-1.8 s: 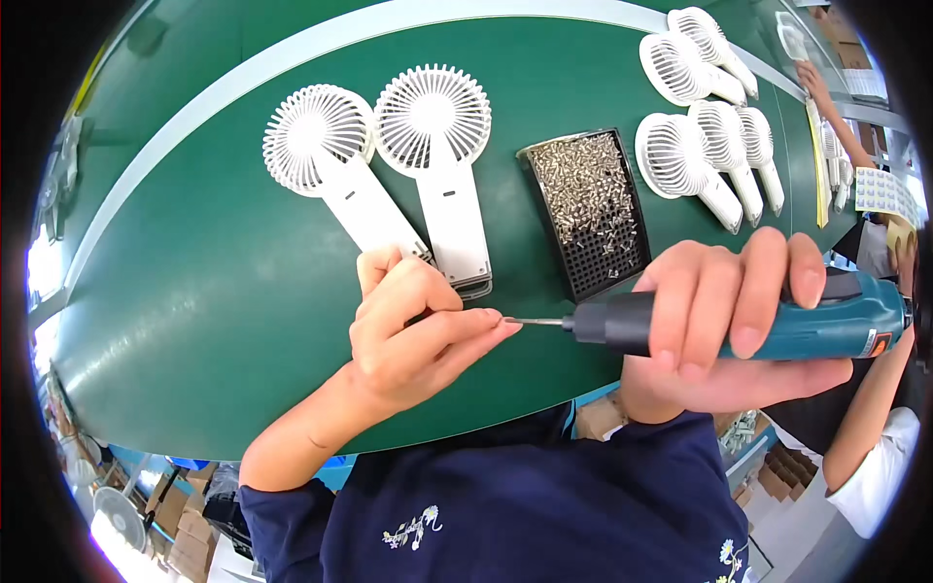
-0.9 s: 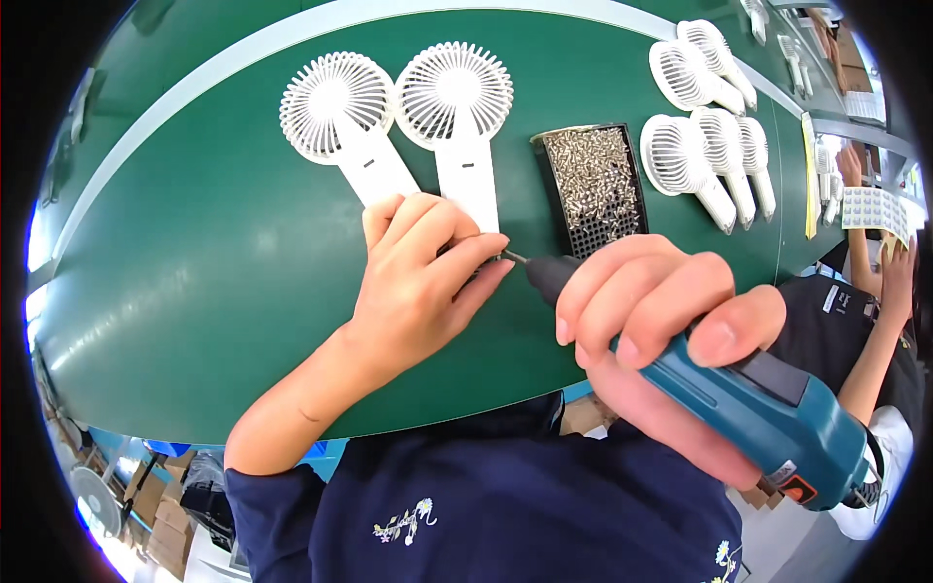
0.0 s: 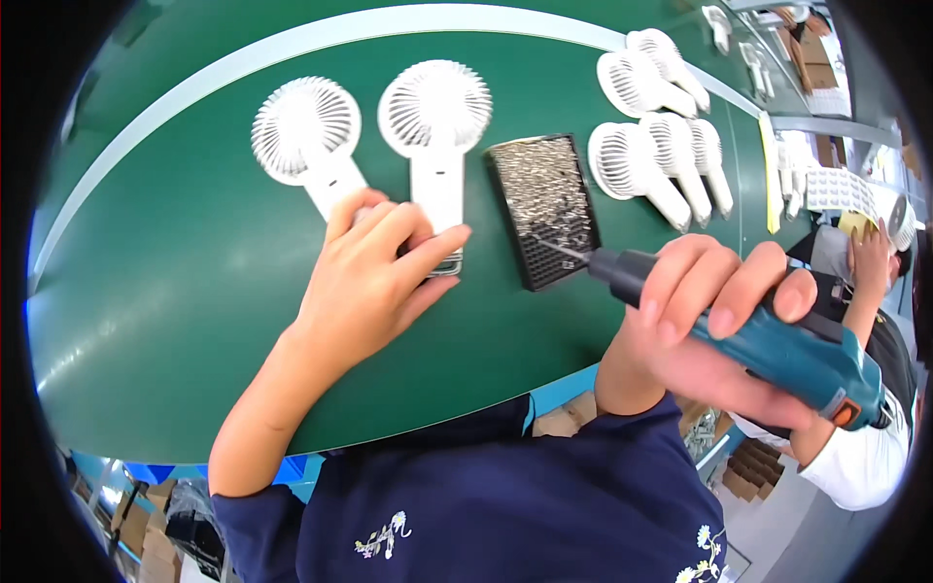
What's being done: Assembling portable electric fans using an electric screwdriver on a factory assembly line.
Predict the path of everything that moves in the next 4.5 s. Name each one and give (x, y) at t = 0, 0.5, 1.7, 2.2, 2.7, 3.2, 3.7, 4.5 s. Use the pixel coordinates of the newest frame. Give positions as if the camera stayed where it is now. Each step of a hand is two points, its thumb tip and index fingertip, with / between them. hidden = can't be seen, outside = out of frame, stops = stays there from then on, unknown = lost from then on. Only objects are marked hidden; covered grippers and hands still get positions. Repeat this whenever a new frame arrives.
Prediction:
teal electric screwdriver: (744, 335) (714, 286) (675, 359) (646, 355) (683, 286) (755, 268) (729, 286) (724, 325)
white handheld fan: (324, 163) (324, 163) (324, 163) (324, 163) (324, 163) (324, 163) (371, 200) (365, 199)
white handheld fan: (436, 150) (449, 155) (443, 160) (421, 147) (461, 124) (448, 153) stops
left hand: (439, 283)/(461, 244) (470, 278)/(493, 231) (455, 275)/(459, 259) (448, 270)/(451, 251) (496, 262)/(488, 227) (491, 300)/(515, 216) (471, 273)/(492, 194) (478, 302)/(487, 291)
right hand: (795, 447)/(794, 305) (761, 376)/(734, 242) (685, 411)/(674, 311) (685, 476)/(608, 283) (746, 360)/(686, 230) (792, 308)/(760, 229) (746, 373)/(720, 239) (799, 396)/(757, 278)

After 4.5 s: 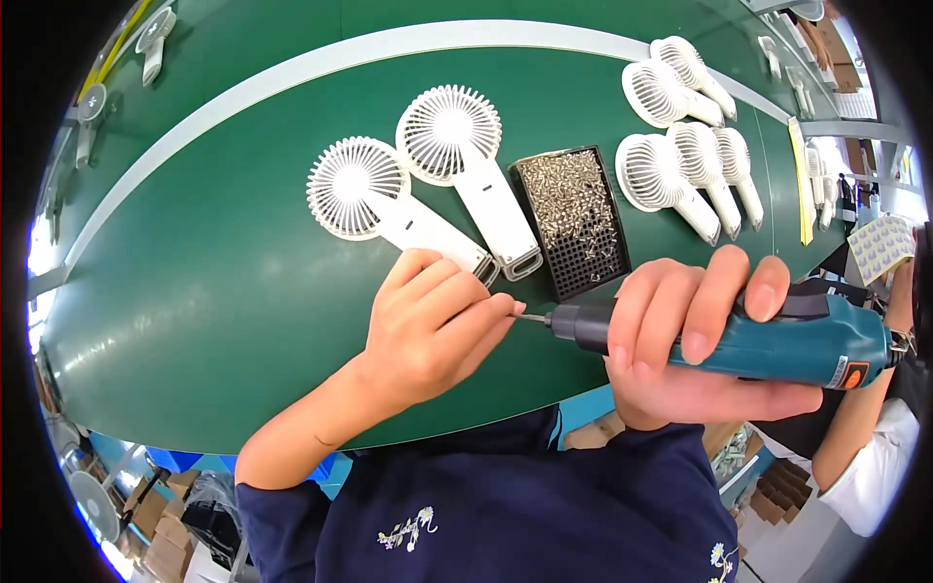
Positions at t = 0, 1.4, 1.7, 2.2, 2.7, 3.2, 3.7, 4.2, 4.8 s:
teal electric screwdriver: (736, 338) (678, 362) (754, 321) (747, 309) (738, 346) (730, 335) (675, 392) (632, 415) (743, 353)
white handheld fan: (391, 213) (392, 214) (386, 217) (389, 214) (390, 214) (390, 214) (390, 214) (381, 219) (408, 234)
left hand: (501, 313)/(508, 302) (480, 286)/(481, 258) (478, 284)/(479, 260) (479, 285)/(484, 260) (513, 320)/(508, 300) (507, 325)/(504, 308) (471, 298)/(467, 278) (449, 303)/(458, 262) (420, 276)/(454, 231)
right hand: (814, 414)/(768, 288) (623, 416)/(613, 301) (804, 428)/(784, 271) (794, 406)/(770, 260) (818, 431)/(791, 302) (820, 406)/(773, 279) (607, 386)/(616, 328) (553, 410)/(547, 354) (771, 396)/(743, 328)

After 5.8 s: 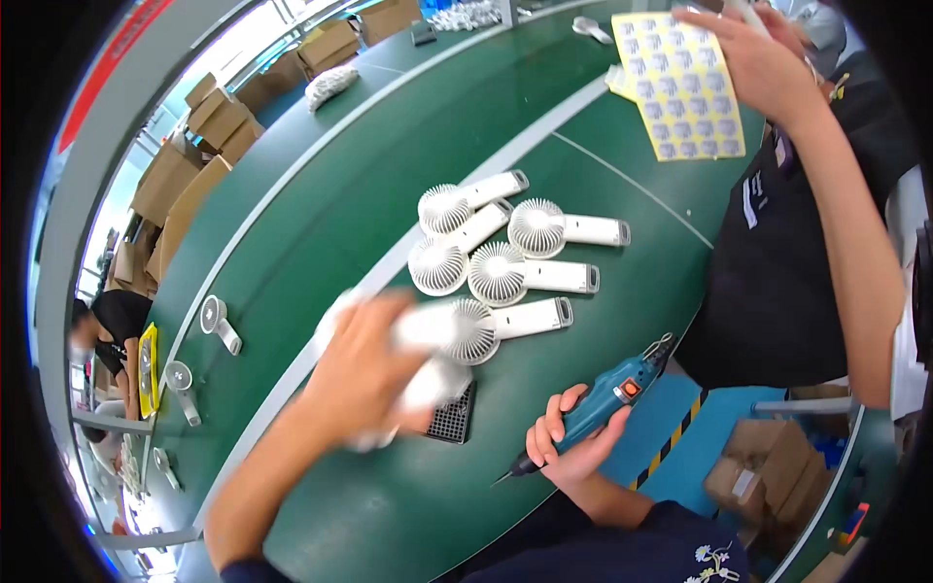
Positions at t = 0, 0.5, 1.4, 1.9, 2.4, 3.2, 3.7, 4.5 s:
teal electric screwdriver: (595, 410) (584, 392) (583, 401) (549, 420) (512, 439) (546, 408) (410, 428) (394, 475)
white handheld fan: (401, 401) (576, 167) (549, 194) stops
white handheld fan: (386, 328) (543, 158) (505, 157) stops
white handheld fan: (182, 388) (182, 388) (184, 382) (241, 264) (215, 319) (299, 453) (320, 473) (341, 457)
white handheld fan: (219, 322) (219, 322) (219, 322) (219, 322) (215, 300) (261, 465) (286, 485) (321, 476)
left hand: (415, 411)/(409, 355) (604, 181)/(576, 153) (187, 394)/(171, 399) (249, 288)/(237, 296) (228, 330)/(226, 339) (318, 484)/(285, 466) (358, 506)/(311, 484) (409, 488)/(380, 473)
right hand: (623, 403)/(551, 405) (604, 381)/(545, 389) (631, 385)/(560, 384) (504, 328)/(455, 363) (580, 366)/(498, 370) (595, 377)/(530, 385) (503, 486)/(365, 405) (419, 543)/(344, 457)

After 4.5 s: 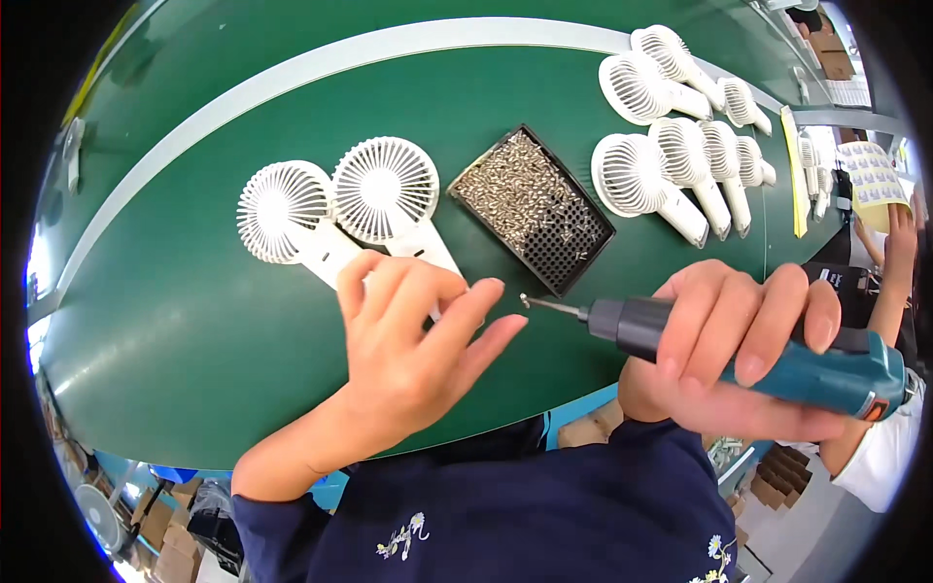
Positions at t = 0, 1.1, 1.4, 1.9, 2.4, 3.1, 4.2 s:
teal electric screwdriver: (751, 354) (603, 379) (615, 369) (649, 363) (649, 360) (656, 394) (603, 426)
white handheld fan: (401, 219) (401, 219) (401, 219) (401, 219) (401, 219) (412, 222) (420, 217)
left hand: (490, 324)/(485, 287) (420, 364)/(416, 339) (431, 364)/(429, 343) (448, 362)/(443, 355) (451, 361)/(452, 354) (471, 324)/(471, 308) (434, 372)/(432, 350)
right hand: (822, 451)/(826, 328) (677, 455)/(584, 363) (710, 443)/(617, 352) (747, 423)/(676, 342) (749, 421)/(677, 339) (695, 503)/(662, 386) (679, 516)/(585, 428)

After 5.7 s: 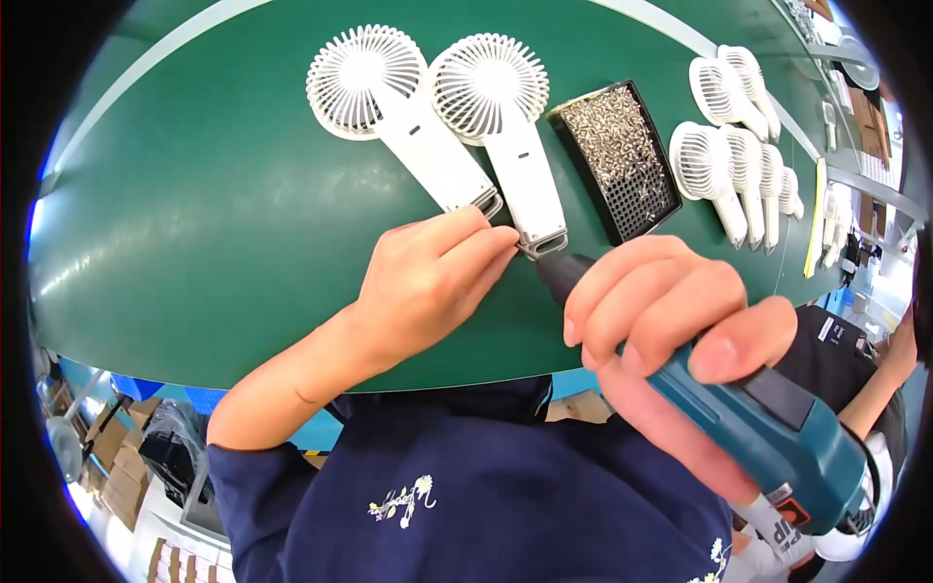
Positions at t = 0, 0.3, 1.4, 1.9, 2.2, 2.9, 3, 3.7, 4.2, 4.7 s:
teal electric screwdriver: (722, 394) (722, 395) (732, 385) (794, 290) (792, 281) (777, 318) (771, 316) (765, 344) (747, 362) (734, 365)
white handheld fan: (399, 120) (399, 120) (399, 120) (404, 134) (418, 169) (425, 164) stops
left hand: (508, 253)/(509, 241) (520, 258)/(528, 241) (525, 266)/(550, 200) (473, 279)/(488, 176) (487, 303)/(501, 222) (536, 296)/(542, 281) (538, 298)/(542, 285) (526, 280)/(533, 267) (515, 250)/(517, 244) (514, 250)/(518, 241)
right hand: (695, 417)/(705, 363) (738, 474)/(755, 374) (721, 515)/(729, 350) (826, 386)/(823, 237) (830, 380)/(832, 239) (849, 388)/(836, 288) (850, 390)/(832, 285) (834, 443)/(817, 325) (814, 497)/(781, 315) (752, 498)/(754, 323)

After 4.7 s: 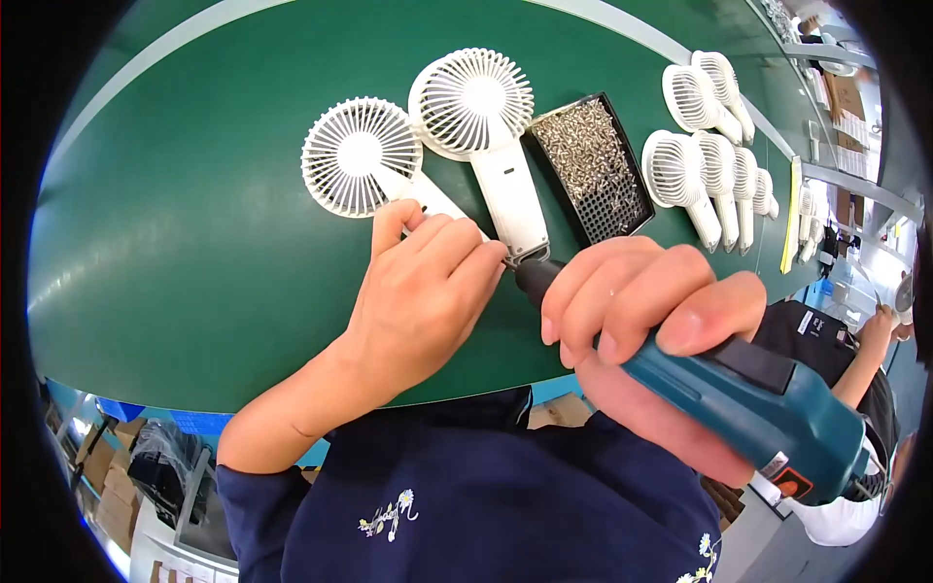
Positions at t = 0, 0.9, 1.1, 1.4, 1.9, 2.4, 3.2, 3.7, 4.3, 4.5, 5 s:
teal electric screwdriver: (707, 379) (774, 275) (769, 265) (787, 324) (771, 324) (731, 278) (688, 438) (701, 444) (714, 391) (687, 355) (642, 337)
white handheld fan: (490, 143) (490, 143) (490, 143) (490, 143) (490, 143) (490, 143) (490, 143) (490, 143) (445, 160) (428, 184) (759, 123)
white handheld fan: (397, 182) (413, 186) (412, 188) (406, 186) (406, 186) (406, 186) (401, 189) (414, 186) (388, 259) (379, 275) (763, 162)
left hand: (489, 267)/(492, 258) (459, 281)/(492, 252) (460, 281)/(489, 252) (517, 295)/(561, 265) (523, 300)/(524, 283) (520, 312)/(521, 288) (479, 298)/(483, 273) (419, 273)/(450, 219) (379, 288)/(404, 230) (375, 314)/(401, 256) (784, 174)/(770, 140)
right hand: (732, 500)/(725, 341) (803, 361)/(800, 230) (803, 354)/(796, 221) (835, 406)/(849, 295) (838, 383)/(837, 277) (821, 307)/(794, 230) (691, 541)/(670, 412) (715, 527)/(697, 417) (720, 433)/(712, 372) (705, 374)/(695, 342) (656, 352)/(649, 316)

